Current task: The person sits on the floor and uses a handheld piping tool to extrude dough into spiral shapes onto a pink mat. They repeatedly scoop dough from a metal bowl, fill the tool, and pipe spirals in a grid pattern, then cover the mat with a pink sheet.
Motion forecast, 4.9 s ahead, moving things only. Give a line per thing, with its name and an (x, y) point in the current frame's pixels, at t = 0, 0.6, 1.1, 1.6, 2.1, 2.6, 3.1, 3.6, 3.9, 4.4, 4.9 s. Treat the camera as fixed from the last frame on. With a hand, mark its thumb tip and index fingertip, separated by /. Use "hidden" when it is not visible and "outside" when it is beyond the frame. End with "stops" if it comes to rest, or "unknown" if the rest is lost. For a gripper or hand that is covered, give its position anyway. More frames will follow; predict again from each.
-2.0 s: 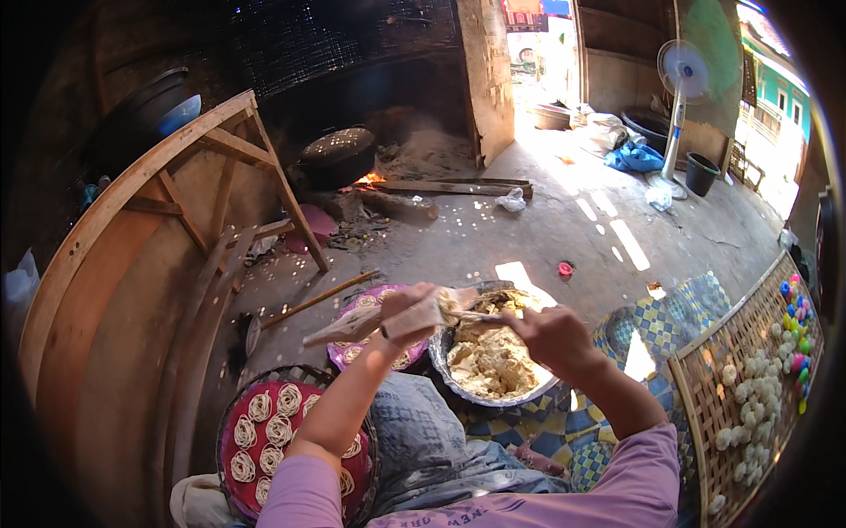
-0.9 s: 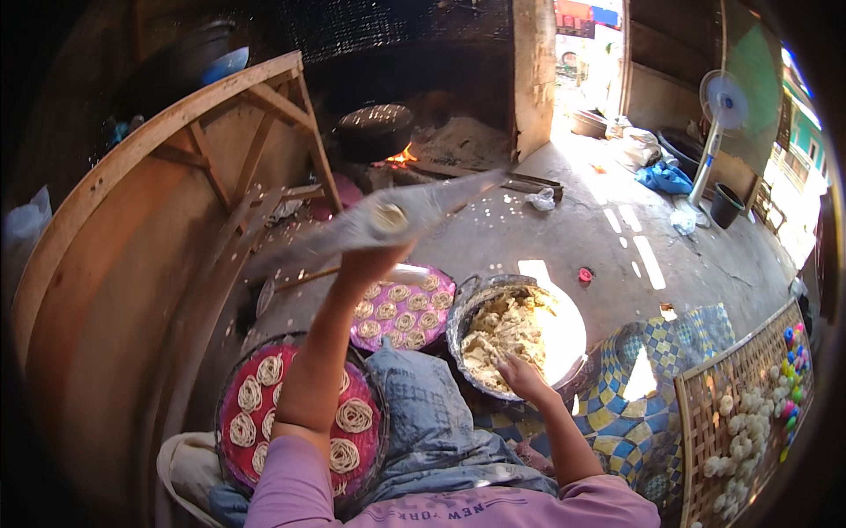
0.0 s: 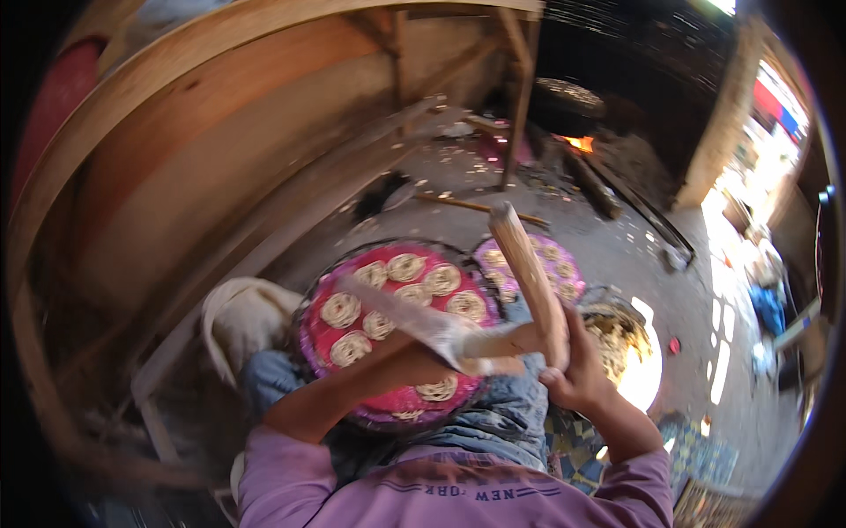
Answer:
wooden dough press with brass cylinder: (443, 337) (445, 392) (550, 353) (615, 368) (592, 366) (640, 339) (641, 356) (679, 344) (647, 332) (629, 333) (634, 351)
wooden T-shaped plunger: (534, 301) (516, 357) (593, 401) (584, 396) (568, 384) (633, 354) (646, 361) (687, 368) (656, 352) (634, 359) (646, 369)
left hand: (476, 369)/(477, 350) (468, 428)/(475, 403) (527, 424)/(530, 313) (627, 379)/(618, 291) (597, 350)/(593, 334) (614, 302)/(604, 262) (358, 270)/(358, 246) (286, 273)/(293, 261) (437, 312)/(443, 285) (610, 332)/(626, 309) (620, 327)/(635, 315)
right hand: (535, 374)/(553, 298) (552, 425)/(521, 361) (544, 482)/(535, 427) (557, 452)/(616, 406) (540, 442)/(593, 401) (612, 399)/(618, 384) (645, 362)/(634, 365) (679, 402)/(667, 380) (655, 392)/(630, 358) (633, 390)/(607, 362) (641, 408)/(619, 384)

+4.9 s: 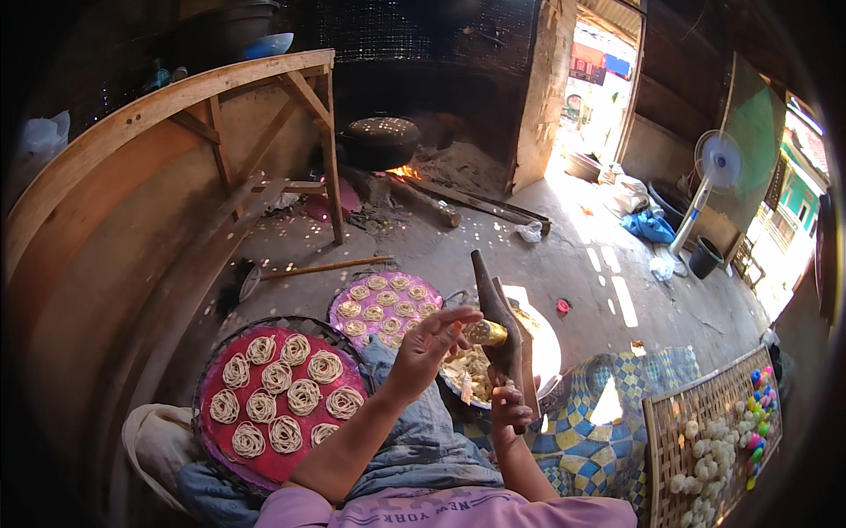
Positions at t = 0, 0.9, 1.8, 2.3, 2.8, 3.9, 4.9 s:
wooden dough press with brass cylinder: (500, 337) (506, 329) (471, 342) (485, 343) (495, 344) (597, 392) hidden
wooden T-shaped plunger: (524, 346) (525, 343) (498, 342) (510, 345) (520, 348) (621, 392) hidden
left hand: (456, 327)/(469, 310) (460, 355)/(463, 322) (432, 345)/(445, 329) (448, 354)/(461, 333) (459, 356)/(471, 332) (472, 330)/(471, 322) (203, 451)/(188, 441)
right hand: (540, 378)/(499, 372) (543, 379)/(505, 366) (526, 373)/(471, 373) (535, 377)/(481, 375) (540, 378)/(491, 371) (609, 417)/(589, 416) (384, 384)/(378, 391)

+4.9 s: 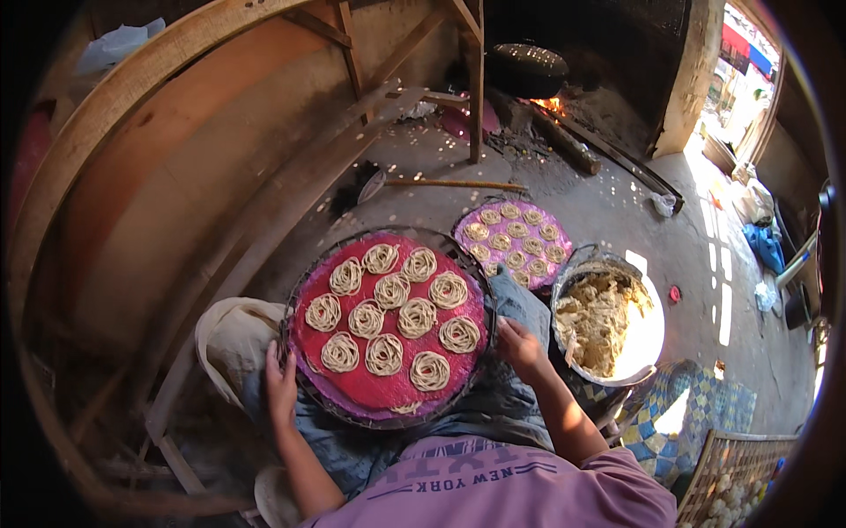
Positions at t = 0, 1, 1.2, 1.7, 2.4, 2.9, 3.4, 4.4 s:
round tray with red mat and dough spirals: (389, 326) (385, 330) (385, 329) (385, 319) (272, 230) (252, 235) stops
left hand: (285, 353)/(270, 341) (261, 340)/(263, 340) (260, 338)/(263, 337) (275, 343)/(281, 330) (233, 307)/(235, 294) (247, 278)/(250, 277) (241, 295)/(244, 300) (301, 374)/(280, 356)
right hand: (503, 323)/(493, 328) (470, 355)/(460, 350) (469, 356)/(460, 351) (507, 322)/(497, 308) (546, 294)/(524, 290) (544, 313)/(528, 317) (535, 325)/(526, 328) (544, 437)/(546, 430)

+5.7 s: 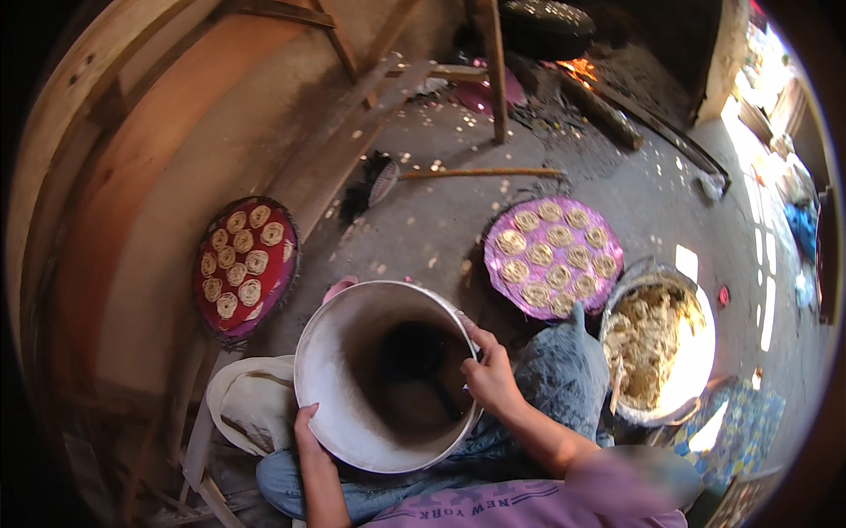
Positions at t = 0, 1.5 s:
white plastic bucket: (389, 376) (407, 258)
left hand: (313, 405)/(324, 393) (274, 486)/(266, 482)
right hand: (467, 364)/(462, 322) (619, 358)/(614, 371)

